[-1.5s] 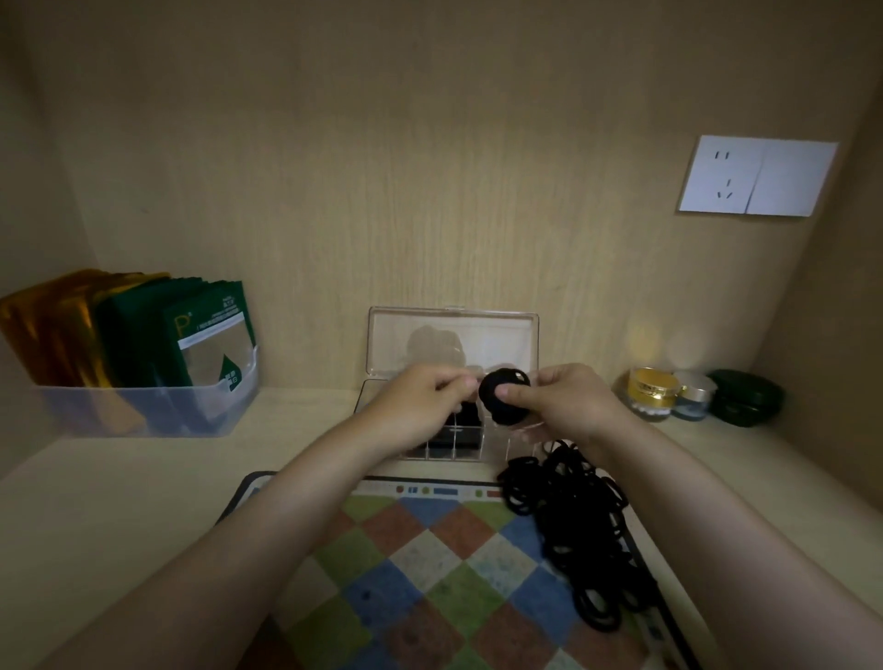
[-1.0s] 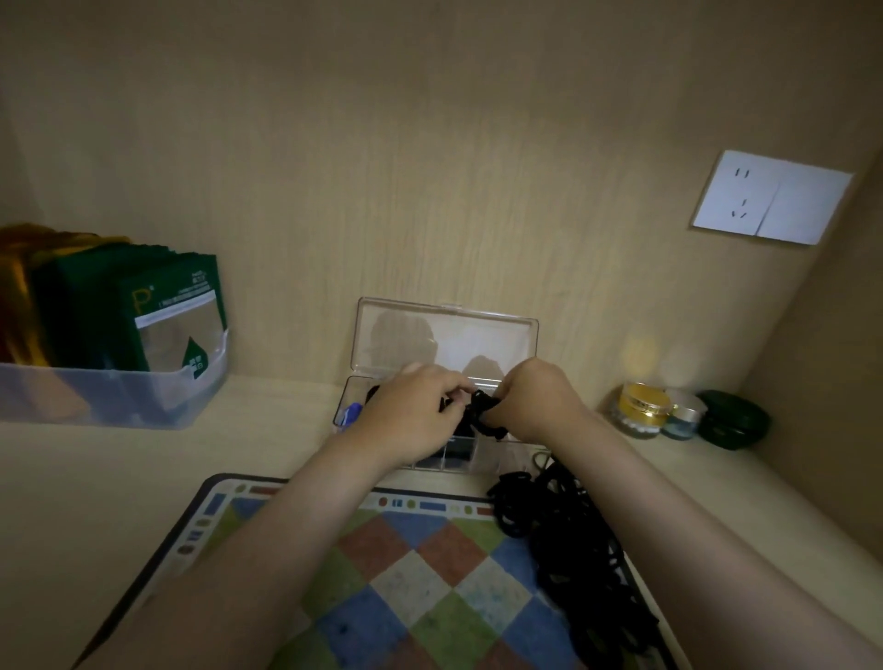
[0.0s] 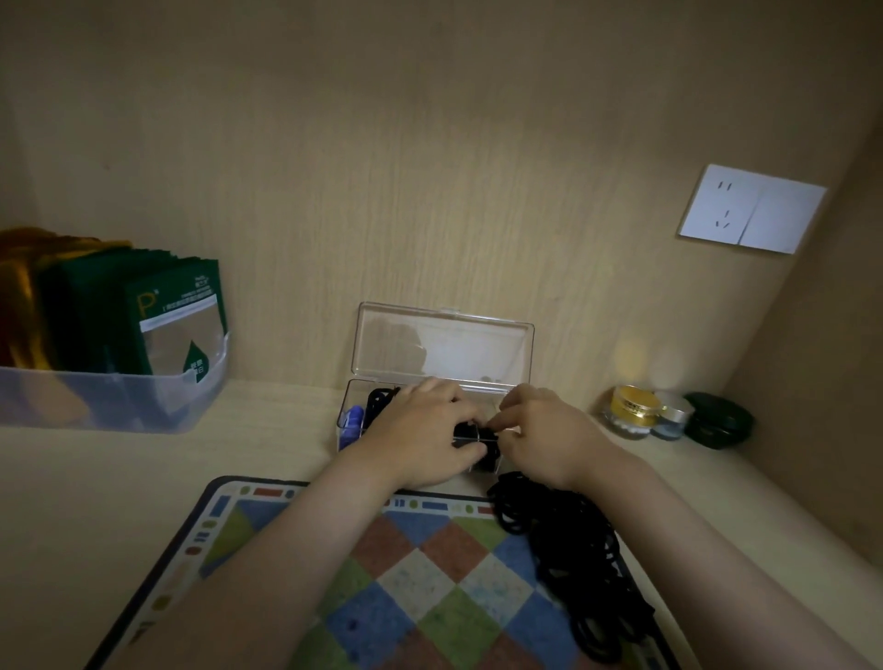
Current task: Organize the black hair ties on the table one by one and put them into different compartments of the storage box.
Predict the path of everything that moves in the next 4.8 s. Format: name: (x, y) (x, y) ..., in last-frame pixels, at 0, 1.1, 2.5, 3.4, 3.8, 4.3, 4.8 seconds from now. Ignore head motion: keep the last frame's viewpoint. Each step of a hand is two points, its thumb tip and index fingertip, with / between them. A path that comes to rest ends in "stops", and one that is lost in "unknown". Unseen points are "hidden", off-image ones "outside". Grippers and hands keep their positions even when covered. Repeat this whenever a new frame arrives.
bunch of black hair ties: hidden (528, 498) (497, 488) (515, 482) (522, 492) (524, 488) (517, 476)
left hand: (490, 439)/(493, 413) (518, 500)/(535, 480) (486, 470)/(494, 472) (492, 463)/(497, 452) (510, 452)/(527, 460) (506, 461)/(526, 456) (513, 472)/(522, 459)
right hand: (502, 435)/(481, 431) (543, 507)/(520, 482) (512, 511)/(519, 501) (525, 470)/(518, 494) (509, 465)/(530, 494) (511, 447)/(502, 445) (512, 442)/(498, 444)

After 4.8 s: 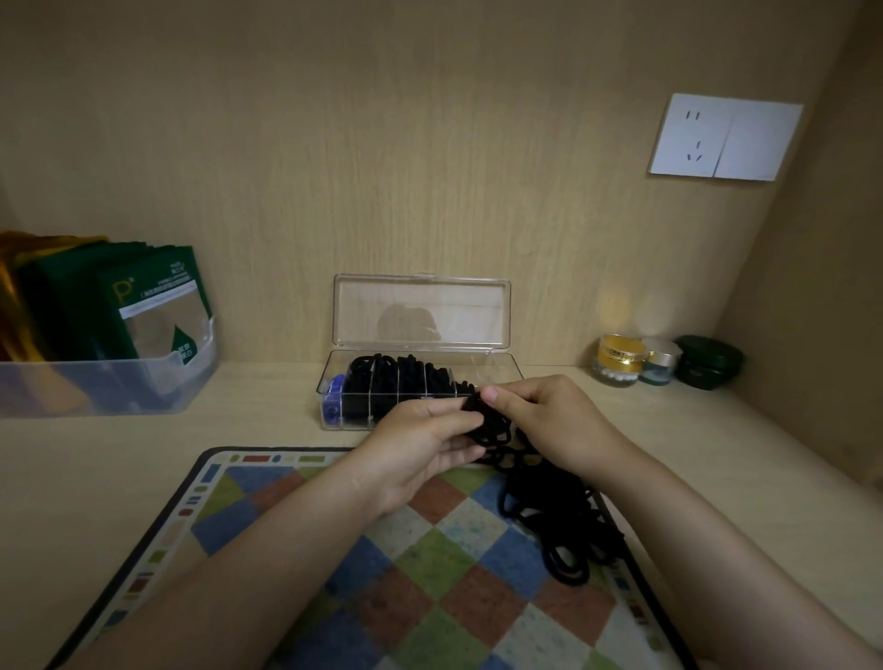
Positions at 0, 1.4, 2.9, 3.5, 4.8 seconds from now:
bunch of black hair ties: (488, 423) (496, 425) (486, 416) (490, 417) (464, 387)
left hand: (483, 419)/(494, 408) (484, 404)/(496, 403) (483, 404)/(495, 394) (481, 413)/(490, 386) (452, 373)/(458, 347)
right hand: (480, 391)/(469, 395) (490, 425)/(499, 434) (485, 402)/(491, 391) (490, 415)/(479, 414) (468, 371)/(474, 381)

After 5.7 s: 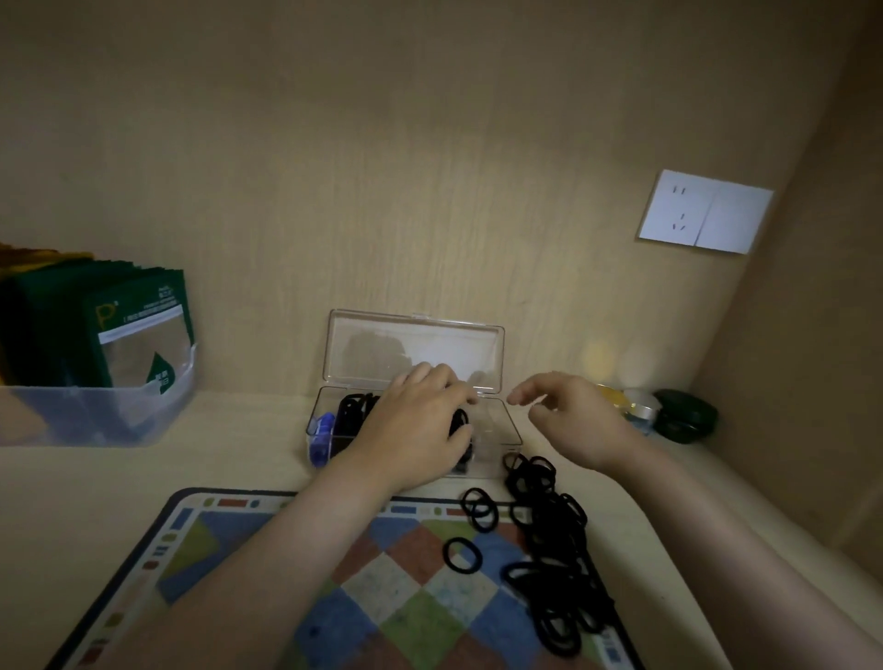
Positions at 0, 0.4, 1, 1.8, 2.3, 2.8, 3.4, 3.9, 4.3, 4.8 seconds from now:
bunch of black hair ties: hidden (534, 474) (538, 479) (462, 456) (458, 457) (475, 466) (467, 468) (461, 463) (489, 474) (487, 468)
black hair tie: (462, 555) (462, 555) (462, 555) (462, 555) (462, 555) (462, 555) (462, 555) (475, 550) (574, 481) (531, 480)
black hair tie: hidden hidden hidden hidden (585, 479) (585, 479) (585, 479) (585, 479) (580, 479) (540, 480)
left hand: (474, 419)/(480, 393) (518, 488)/(527, 481) (526, 467)/(521, 441) (463, 453)/(473, 446) (459, 452)/(467, 432) (479, 458)/(480, 438) (465, 461)/(474, 440) (460, 456)/(463, 422) (488, 466)/(502, 438) (489, 463)/(500, 436)
right hand: (534, 406)/(508, 405) (536, 478)/(522, 450) (533, 478)/(523, 473) (493, 506)/(485, 496) (474, 499)/(475, 497) (482, 456)/(475, 475) (476, 457)/(476, 459) (464, 534)/(465, 538) (581, 475)/(570, 473) (536, 475)/(528, 473)

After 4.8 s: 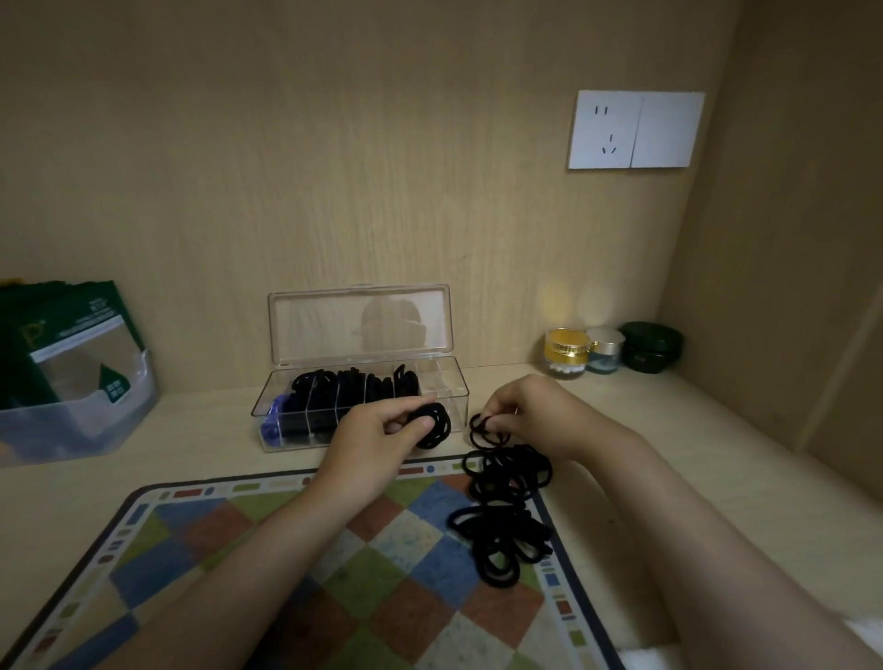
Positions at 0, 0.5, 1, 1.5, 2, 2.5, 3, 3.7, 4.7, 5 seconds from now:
bunch of black hair ties: (429, 424) (426, 429) (431, 431) (419, 425) (426, 433) (416, 421) (426, 423) (431, 429) (432, 408) (445, 360)
black hair tie: (484, 430) (477, 412) hidden hidden hidden hidden hidden hidden hidden hidden
black hair tie: (480, 423) (465, 411) hidden hidden hidden hidden hidden hidden hidden hidden
cluster of black hair ties: (508, 471) (508, 471) (508, 471) (508, 471) (506, 473) (464, 438) (440, 417) (440, 433) hidden hidden
left hand: (430, 419)/(439, 391) (423, 423)/(428, 396) (420, 409)/(436, 403) (409, 421)/(412, 401) (417, 427)/(417, 403) (407, 417)/(409, 394) (416, 420)/(419, 400) (408, 421)/(420, 407) (421, 406)/(424, 380) (395, 336)/(411, 323)
right hand: (486, 424)/(480, 423) (487, 404)/(473, 414) (439, 419)/(437, 427) (467, 412)/(461, 417) (491, 476)/(506, 438) (457, 428)/(450, 425) (434, 409)/(419, 407) (427, 414)/(434, 420) (426, 403)/(418, 407) (434, 352)/(440, 357)

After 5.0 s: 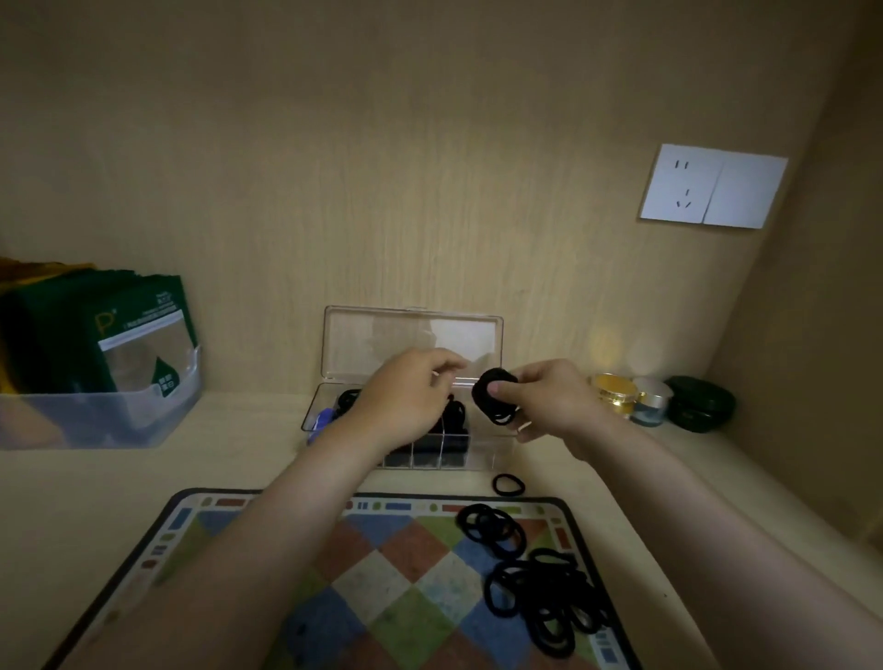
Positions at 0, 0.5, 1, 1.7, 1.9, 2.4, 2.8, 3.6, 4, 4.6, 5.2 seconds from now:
bunch of black hair ties: (497, 395) (479, 432) (473, 432) (480, 438) stops
black hair tie: (508, 485) (508, 485) (508, 485) (508, 485) (508, 485) (506, 484) (498, 483) (521, 504) (508, 519) hidden hidden
small bunch of black hair ties: (491, 529) (491, 529) (491, 529) (491, 529) (491, 529) (491, 529) (490, 529) (480, 511) (442, 503) (475, 505) (460, 490)
small bunch of black hair ties: hidden hidden hidden hidden hidden hidden hidden hidden hidden (523, 581) (503, 591)
left hand: (455, 367)/(469, 355) (453, 408)/(473, 377) (459, 413)/(474, 389) (464, 423)/(473, 387) (477, 418)/(490, 401) (491, 495)/(494, 486) (478, 511)/(481, 510) (482, 500)/(487, 505) (447, 490)/(465, 480) (474, 493)/(502, 489) (464, 478)/(480, 466)
right hand: (491, 387)/(494, 392) (485, 421)/(492, 418) (492, 411)/(470, 413) (499, 422)/(473, 417) (514, 437)/(492, 439) (505, 475)/(512, 480) (493, 475)/(497, 474) (520, 495)/(503, 491) (493, 536)/(480, 526) (559, 559)/(522, 552) (487, 592)/(539, 568)

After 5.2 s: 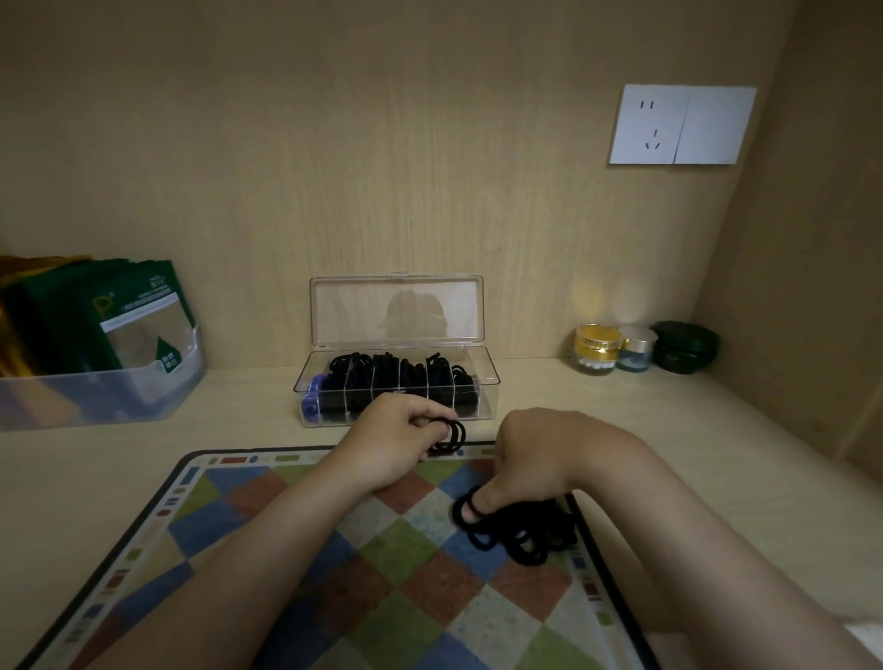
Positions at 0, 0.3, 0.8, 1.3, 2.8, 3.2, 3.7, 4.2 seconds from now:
small bunch of black hair ties: (444, 435) (447, 432) (454, 426) (432, 422) (454, 433) (448, 423) (446, 425) (460, 410)
small bunch of black hair ties: (481, 517) (469, 501) (461, 426) (476, 408) hidden hidden hidden hidden
cluster of black hair ties: (537, 531) (537, 531) (537, 531) (537, 531) (537, 531) (489, 512) (468, 417) (463, 408)
left hand: (446, 423)/(461, 412) (445, 420)/(459, 407) (450, 405)/(469, 412) (429, 412)/(439, 400) (450, 426)/(460, 409) (445, 417)/(452, 397) (439, 417)/(450, 396) (447, 403)/(466, 399)
right hand: (465, 516)/(517, 496) (470, 493)/(473, 495) (459, 417)/(463, 429) (470, 407)/(462, 415) (489, 472)/(552, 491) (472, 492)/(480, 490) (462, 407)/(454, 416) (463, 383)/(460, 394)

